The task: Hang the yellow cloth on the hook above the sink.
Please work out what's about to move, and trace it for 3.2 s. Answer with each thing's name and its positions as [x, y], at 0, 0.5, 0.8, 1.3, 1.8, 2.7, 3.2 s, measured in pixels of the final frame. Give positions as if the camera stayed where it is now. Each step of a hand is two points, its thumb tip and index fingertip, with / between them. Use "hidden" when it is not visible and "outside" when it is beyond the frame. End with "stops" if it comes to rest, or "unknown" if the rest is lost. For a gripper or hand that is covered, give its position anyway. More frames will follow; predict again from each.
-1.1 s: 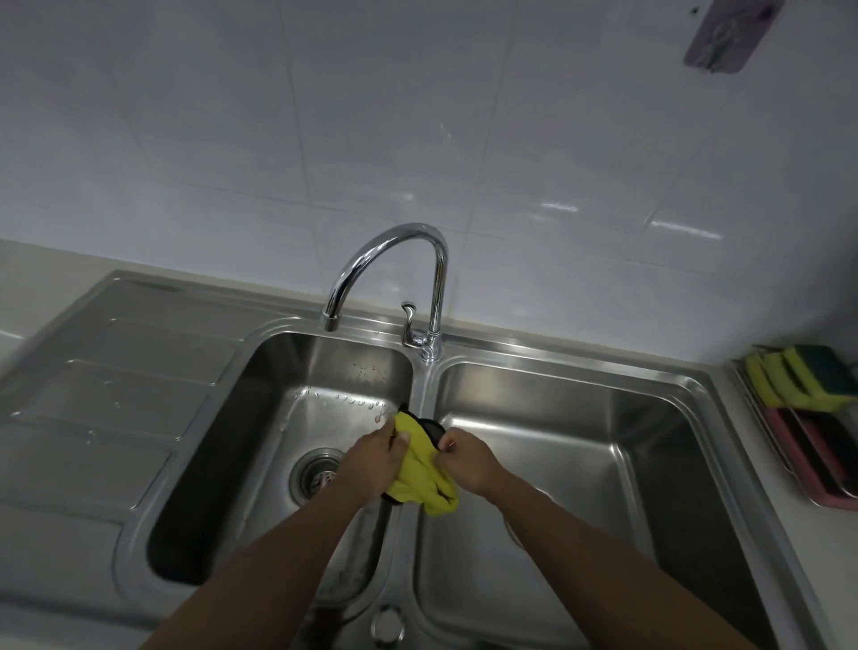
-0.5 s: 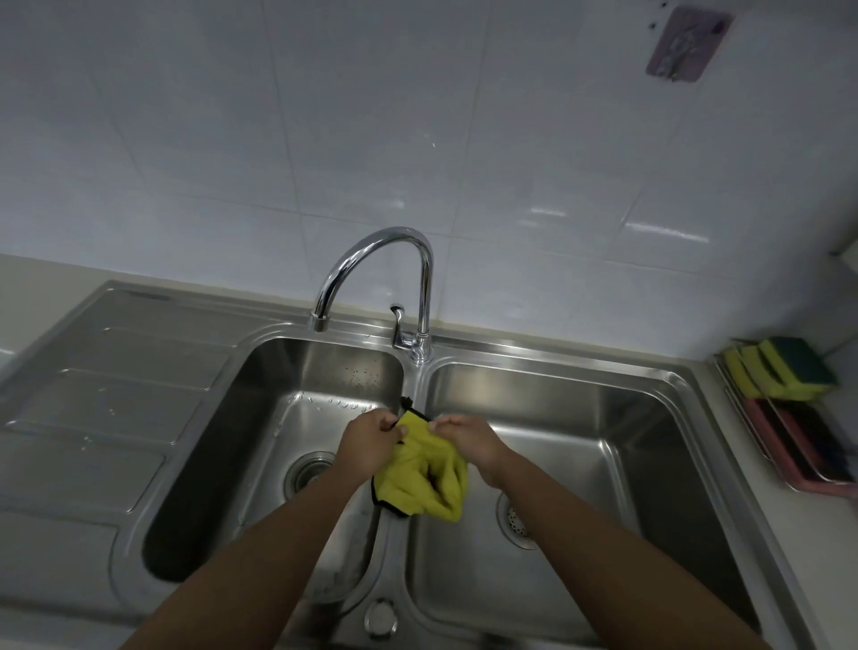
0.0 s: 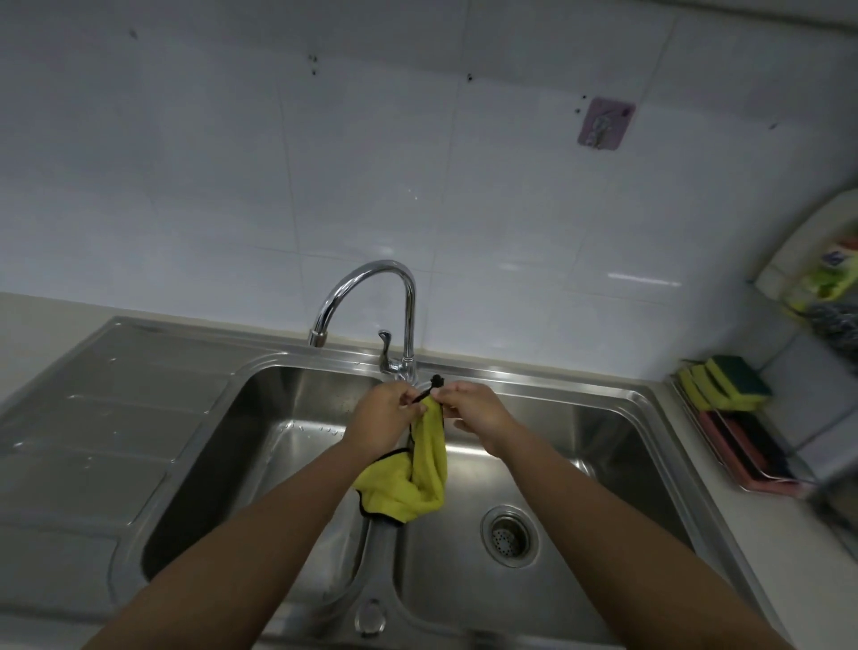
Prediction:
yellow cloth with black trim: [412, 472] [435, 439] [522, 376] [557, 362] [559, 340] [539, 294] [563, 316]
left hand: [422, 408]/[418, 408] [452, 384]/[451, 390] [466, 309]/[471, 307] [519, 279]/[527, 278] [515, 247]/[521, 245] [490, 237]/[500, 238] [509, 350]/[517, 338]
right hand: [434, 394]/[438, 401] [504, 310]/[500, 310] [581, 269]/[574, 272] [632, 276]/[622, 287] [624, 216]/[611, 220] [593, 194]/[579, 200] [596, 377]/[584, 362]

